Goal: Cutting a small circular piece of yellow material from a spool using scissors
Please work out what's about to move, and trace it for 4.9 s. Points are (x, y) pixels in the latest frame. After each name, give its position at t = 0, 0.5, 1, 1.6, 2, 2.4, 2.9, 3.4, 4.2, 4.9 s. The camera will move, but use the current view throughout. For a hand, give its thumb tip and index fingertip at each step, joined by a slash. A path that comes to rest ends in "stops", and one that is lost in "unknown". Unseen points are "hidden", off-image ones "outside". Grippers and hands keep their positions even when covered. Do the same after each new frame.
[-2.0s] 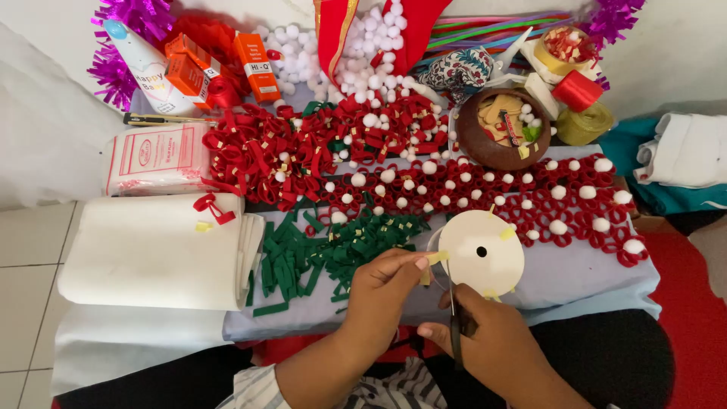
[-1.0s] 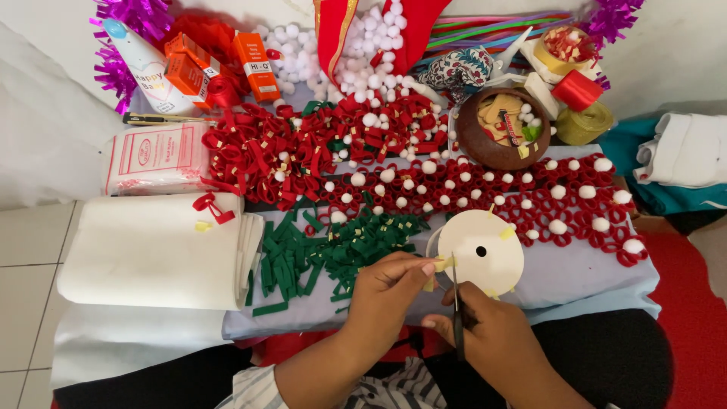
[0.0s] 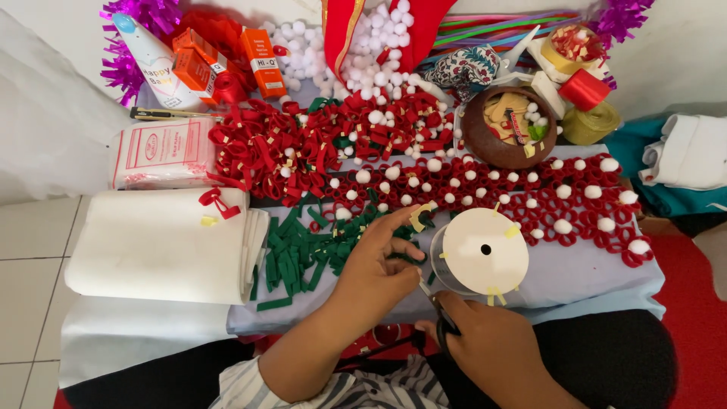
black-handled scissors: (438, 312) (430, 342) (451, 306) (451, 303) (450, 302) (454, 301) (440, 322) (456, 319) (451, 347) (469, 196)
yellow tape strip: (420, 216) (409, 207) (416, 220) (415, 221) (415, 222) (414, 222) (416, 227) (435, 250) (429, 245) (419, 206)
yellow tape strip: hidden hidden hidden hidden hidden hidden (413, 249) (425, 272) (426, 267) (427, 262)
left hand: (416, 268)/(420, 208) (418, 241)/(405, 203) (420, 251)/(414, 216) (418, 252)/(414, 220) (418, 252)/(414, 220) (416, 252)/(412, 220) (401, 235)/(414, 225) (426, 253)/(436, 246) (424, 249)/(432, 245) (420, 249)/(416, 202)
right hand: (425, 325)/(442, 299) (412, 364)/(430, 339) (432, 310)/(430, 321) (432, 305)/(425, 312) (430, 304)/(425, 314) (435, 296)/(427, 313) (411, 333)/(414, 311) (426, 325)/(441, 312) (422, 352)/(432, 335) (443, 201)/(443, 181)

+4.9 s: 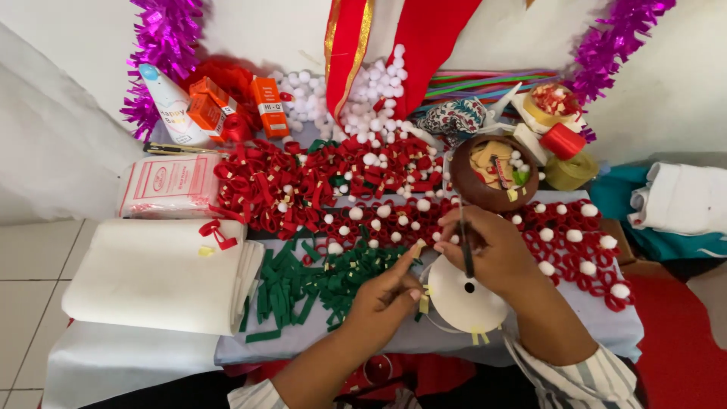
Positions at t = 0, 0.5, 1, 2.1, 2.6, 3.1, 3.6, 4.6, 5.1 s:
black-handled scissors: (465, 241) (528, 234) (521, 221) (474, 296) (519, 266) (530, 277) (523, 280) (540, 243) (528, 236)
yellow tape strip: (417, 248) (402, 240) (408, 251) (440, 305) (421, 297) (402, 284) (408, 289) stops
yellow tape strip: (424, 303) (416, 285) (419, 290) (438, 356) (419, 328) (403, 311) stops
left hand: (417, 290)/(414, 244) (421, 289)/(400, 236) (417, 290)/(405, 247) (433, 343)/(433, 291) (414, 318)/(424, 295) (396, 299)/(401, 284) (402, 303)/(409, 289) stops
right hand: (440, 245)/(440, 225) (498, 238)/(504, 238) (489, 223)/(490, 206) (443, 296)/(445, 274) (472, 272)/(503, 225) (488, 289)/(512, 236) (484, 295)/(505, 238) (510, 253)/(538, 213) (505, 247)/(537, 202)

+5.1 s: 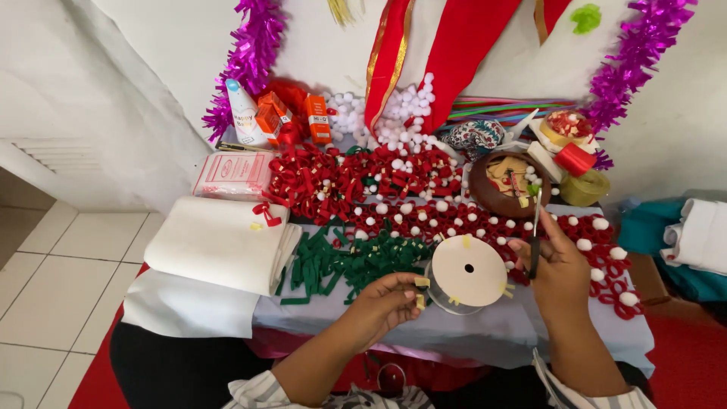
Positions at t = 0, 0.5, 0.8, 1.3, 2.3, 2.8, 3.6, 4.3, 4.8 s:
black-handled scissors: (535, 236) (562, 239) (517, 277) (492, 307) (483, 308) (474, 358) (452, 368) (447, 365) (449, 363)
yellow tape strip: (421, 282) (423, 283) (420, 273) (447, 275) (450, 285) (439, 236) hidden hidden hidden
yellow tape strip: (420, 302) (421, 302) (418, 306) (445, 347) (446, 350) (437, 248) hidden hidden hidden
left hand: (412, 293)/(423, 282) (415, 293)/(425, 283) (413, 293)/(421, 273) (439, 322)/(444, 272) (441, 333)/(451, 281) (444, 279)/(439, 235) (465, 301)/(488, 253) (466, 294)/(485, 250) (465, 294)/(485, 251)
right hand: (513, 244)/(545, 207) (540, 237)/(542, 217) (491, 283)/(499, 256) (469, 328)/(477, 286) (465, 322)/(474, 292) (450, 354)/(462, 347) (434, 355)/(440, 353) (429, 356)/(446, 364) (426, 355)/(432, 353)

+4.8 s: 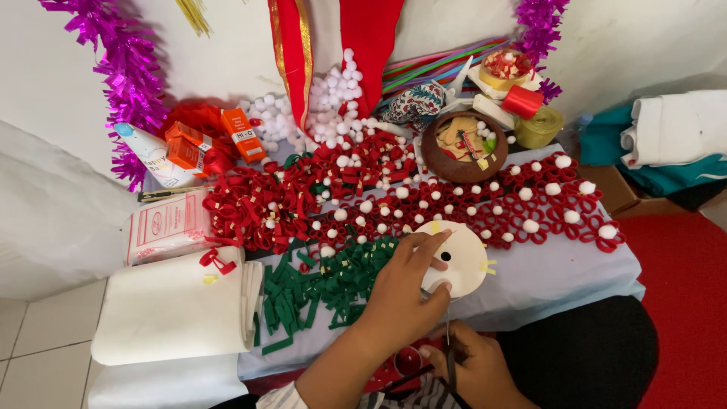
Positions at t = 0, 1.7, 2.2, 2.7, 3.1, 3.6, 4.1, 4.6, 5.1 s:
black-handled scissors: (449, 349) hidden hidden hidden (440, 361) (425, 378) (432, 362) (427, 368) (452, 350)
yellow tape strip: hidden hidden hidden hidden (398, 248) (391, 261) (387, 254) (388, 249) (408, 257)
left hand: (442, 286)/(450, 234) (445, 262)/(445, 252) (451, 279)/(453, 245) (422, 277)/(427, 241) (395, 272)/(401, 245) (383, 279)/(397, 256) (381, 272)/(394, 252) (384, 262)/(395, 248) (396, 273)/(413, 253)

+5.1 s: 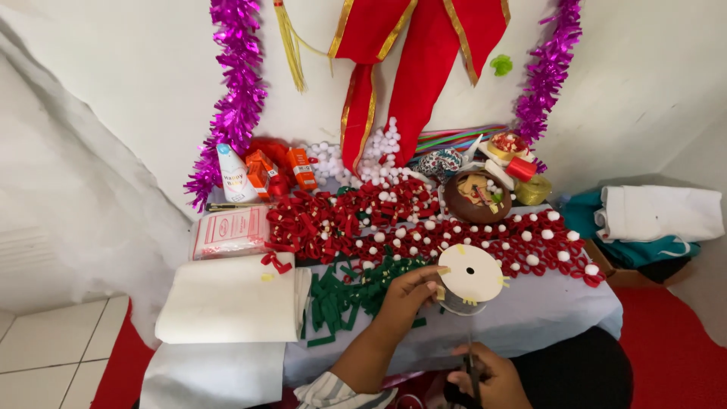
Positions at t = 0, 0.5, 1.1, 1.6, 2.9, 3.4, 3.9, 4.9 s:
black-handled scissors: (471, 364) (464, 326) (462, 328) (460, 323) (464, 319) (466, 330) (460, 339) (461, 336)
yellow tape strip: (443, 270) (450, 288) (448, 289) (452, 293) (454, 292) (454, 290) (443, 270) (445, 271)
yellow tape strip: (440, 292) (444, 301) (444, 302) (447, 307) (451, 305) (449, 305) (448, 290) (446, 291)
left hand: (434, 281)/(446, 269) (442, 288)/(453, 286) (441, 288)/(452, 288) (445, 293)/(455, 292) (446, 294)/(455, 289) (446, 295)/(455, 286) (447, 303)/(447, 269) (447, 307)/(448, 271)
right hand: (448, 371)/(452, 357) (441, 339)/(461, 337) (438, 335)/(459, 331) (438, 330)/(460, 322) (443, 329)/(464, 320) (442, 337)/(455, 340) (473, 340)/(437, 348) (482, 336)/(442, 353)

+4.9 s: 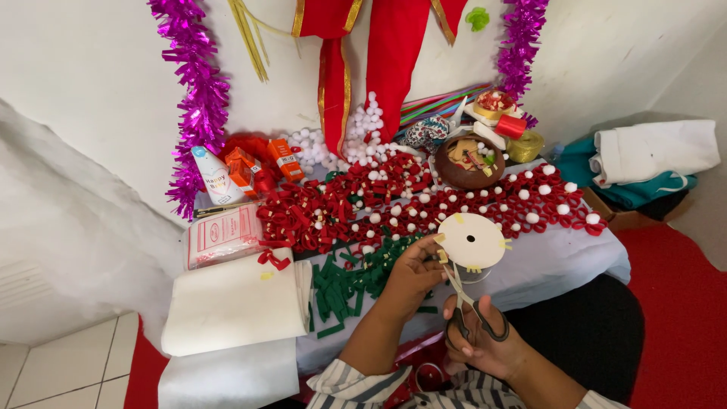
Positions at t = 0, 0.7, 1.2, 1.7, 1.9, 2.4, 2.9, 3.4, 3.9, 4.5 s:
black-handled scissors: (462, 298) (502, 282) (505, 275) (524, 273) (520, 273) (520, 267) (513, 265) (501, 264) (479, 304) (472, 310)
left hand: (446, 272)/(443, 237) (446, 269)/(437, 239) (463, 278)/(449, 244) (454, 269)/(449, 247) (454, 275)/(455, 253) (457, 283)/(461, 256) (458, 283)/(462, 257) (459, 283)/(462, 254) (436, 263)/(422, 233) (434, 259)/(428, 236)
right hand: (482, 295)/(446, 317) (468, 291)/(477, 275) (471, 283)/(484, 270) (488, 276)/(506, 266) (489, 275)/(503, 263) (485, 268)/(501, 260) (482, 265)/(497, 257) (479, 262)/(490, 259) (457, 309)/(470, 298) (452, 319)/(466, 308)

